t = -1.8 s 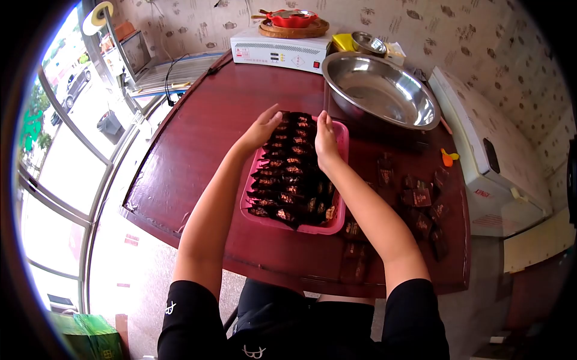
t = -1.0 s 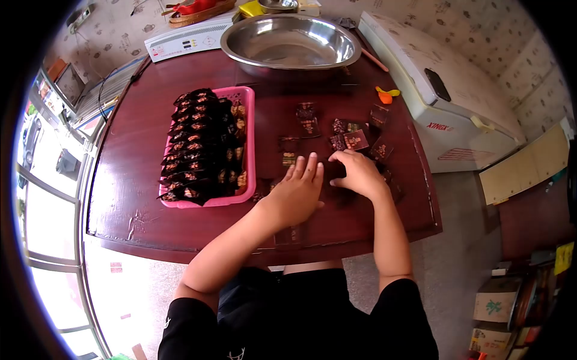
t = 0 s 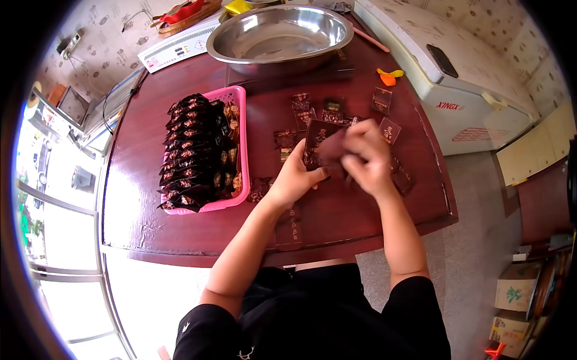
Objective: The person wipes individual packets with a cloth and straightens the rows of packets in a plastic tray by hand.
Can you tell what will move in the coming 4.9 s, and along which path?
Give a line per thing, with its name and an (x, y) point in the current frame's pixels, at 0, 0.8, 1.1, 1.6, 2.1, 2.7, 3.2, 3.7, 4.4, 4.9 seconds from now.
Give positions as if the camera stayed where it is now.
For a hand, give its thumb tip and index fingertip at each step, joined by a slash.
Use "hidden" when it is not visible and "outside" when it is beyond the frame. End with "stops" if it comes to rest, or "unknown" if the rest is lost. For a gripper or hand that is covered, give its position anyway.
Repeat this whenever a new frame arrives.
dark brown cloth: (337, 149) (355, 139) (338, 141) (335, 150) (341, 144) (325, 171) (301, 181) (327, 144) (313, 156) (302, 170)
dark brown printed packet: (319, 144) (310, 144) (305, 142) (295, 140) (297, 138) (303, 150) (304, 148) (325, 163) (303, 140) (294, 141)
left hand: (329, 171)/(322, 141) (296, 136)/(321, 145) (285, 136)/(316, 145) (270, 133)/(304, 130) (272, 132)/(303, 130) (290, 140)/(302, 152) (284, 142)/(319, 148) (311, 152)/(329, 168) (286, 142)/(308, 138) (281, 137)/(311, 133)
right hand: (346, 156)/(344, 142) (354, 143)/(356, 131) (339, 148)/(337, 131) (336, 164)/(332, 148) (339, 153)/(340, 139) (327, 184)/(329, 167) (306, 196)/(299, 183) (323, 151)/(330, 132) (321, 167)/(304, 150) (305, 178)/(295, 175)

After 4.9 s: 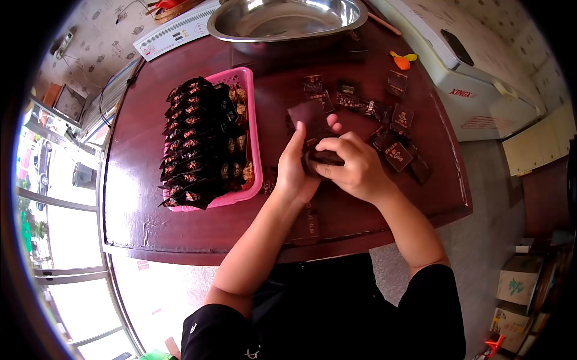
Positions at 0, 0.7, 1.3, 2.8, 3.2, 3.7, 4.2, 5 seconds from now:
dark brown cloth: (323, 159) (345, 160) (351, 150) (342, 139) (346, 131) (359, 133) (371, 135) (353, 133)
dark brown printed packet: (311, 126) (330, 141) (328, 145) (305, 126) (314, 132) (308, 124) (309, 130) (340, 149)
left hand: (298, 123)/(330, 118) (315, 128)/(335, 134) (327, 131)/(333, 135) (291, 125)/(307, 114) (299, 129)/(314, 125) (293, 122)/(313, 116) (291, 124)/(309, 116) (322, 133)/(340, 137)
right hand: (325, 168)/(315, 165) (343, 163)/(335, 154) (353, 155)/(343, 146) (338, 154)/(340, 132) (351, 138)/(348, 120) (356, 140)/(350, 125) (367, 135)/(362, 126) (358, 135)/(352, 119)

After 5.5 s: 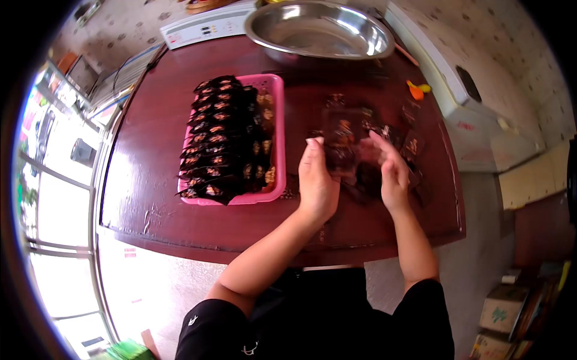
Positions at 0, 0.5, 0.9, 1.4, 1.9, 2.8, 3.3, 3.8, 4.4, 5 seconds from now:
dark brown cloth: (366, 178) (366, 178) (366, 178) (366, 178) (366, 178) (366, 178) (366, 178) (366, 178) (369, 180) (369, 136)
dark brown printed packet: (342, 140) (272, 65) (213, 65) (210, 77) (215, 83) (219, 76) stops
dark brown printed packet: (335, 102) (335, 102) (335, 102) (335, 102) (335, 102) (335, 102) (335, 102) (342, 154) (336, 150) (357, 169)
left hand: (305, 140)/(338, 136) (175, 97)/(165, 73) (203, 83)/(201, 81) (202, 83)/(193, 73) (205, 82)/(203, 89) (184, 78)/(177, 73) (332, 188)/(324, 150) (332, 170)/(327, 141) (332, 145)/(335, 129) (352, 163)/(369, 154)
right hand: (382, 161)/(369, 135) (276, 74)/(282, 62) (223, 63)/(219, 55) (222, 71)/(218, 67) (221, 79)/(223, 71) (264, 64)/(266, 57) (325, 133)/(326, 113) (342, 175)/(339, 165) (375, 173)/(372, 156) (374, 144)/(381, 126)

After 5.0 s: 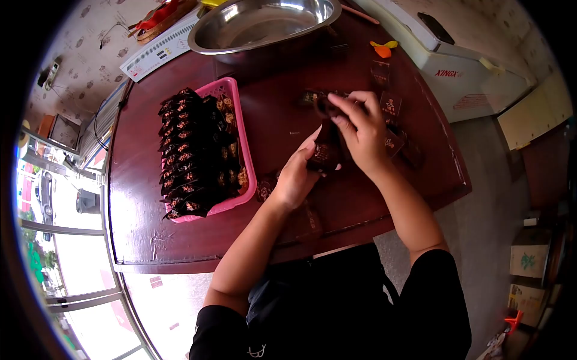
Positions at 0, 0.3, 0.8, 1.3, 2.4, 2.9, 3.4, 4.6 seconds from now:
dark brown cloth: (328, 110) (315, 124) (299, 137) (312, 133) (293, 148) (306, 153) (308, 120) (339, 122)
dark brown printed packet: (325, 147) (305, 120) (302, 120) (295, 120) (308, 130) (291, 127) (312, 149) (298, 131)
left hand: (313, 143)/(332, 129) (289, 135)/(308, 114) (290, 130)/(316, 122) (277, 130)/(293, 122) (296, 135)/(313, 135) (268, 126)/(310, 121) (296, 134)/(318, 131) (285, 131)/(306, 126)
right hand: (333, 117)/(332, 96) (327, 134)/(325, 115) (320, 152)/(313, 141) (325, 148)/(322, 134) (312, 162)/(302, 152) (313, 158)/(302, 155) (327, 134)/(306, 120) (344, 124)/(340, 106)

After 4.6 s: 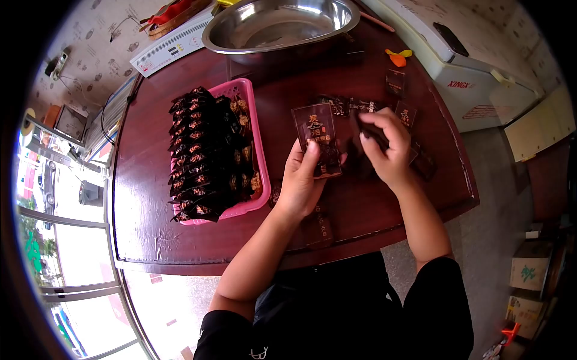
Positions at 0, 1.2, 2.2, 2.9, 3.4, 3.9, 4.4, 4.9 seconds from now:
dark brown cloth: (368, 137) (328, 165) (341, 153) (339, 155) (365, 134) (366, 130) (367, 161) (344, 133)
dark brown printed packet: (317, 139) (304, 139) (307, 138) (322, 140) (340, 152) (332, 157) (319, 146) (319, 143)
left hand: (304, 139)/(325, 135) (296, 138)/(310, 136) (298, 142)/(313, 138) (315, 145)/(329, 147) (332, 152)/(339, 141) (322, 144)/(337, 144) (308, 141)/(324, 139) (307, 139)/(324, 141)
right hand: (364, 135)/(361, 117) (328, 174)/(316, 163) (344, 158)/(343, 155) (338, 160)/(333, 151) (359, 138)/(359, 121) (369, 114)/(368, 99) (349, 156)/(354, 147) (342, 149)/(337, 124)

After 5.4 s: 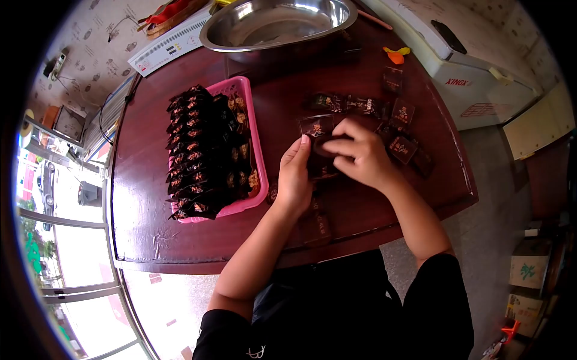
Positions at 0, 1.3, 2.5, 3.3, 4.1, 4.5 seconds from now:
dark brown cloth: (328, 148) (322, 153) (339, 163) (306, 169) stops
dark brown printed packet: (318, 144) (317, 132) (290, 131) (157, 123) (178, 100) (179, 96)
left hand: (305, 137)/(321, 135) (302, 137)/(323, 134) (279, 133)/(300, 119) (150, 109)/(163, 103) (171, 98)/(176, 99) (148, 103)/(160, 100)
right hand: (337, 155)/(328, 147) (319, 169)/(326, 151) (341, 149)/(340, 143) (182, 104)/(163, 105) (187, 91)/(190, 92) (199, 74)/(212, 69)

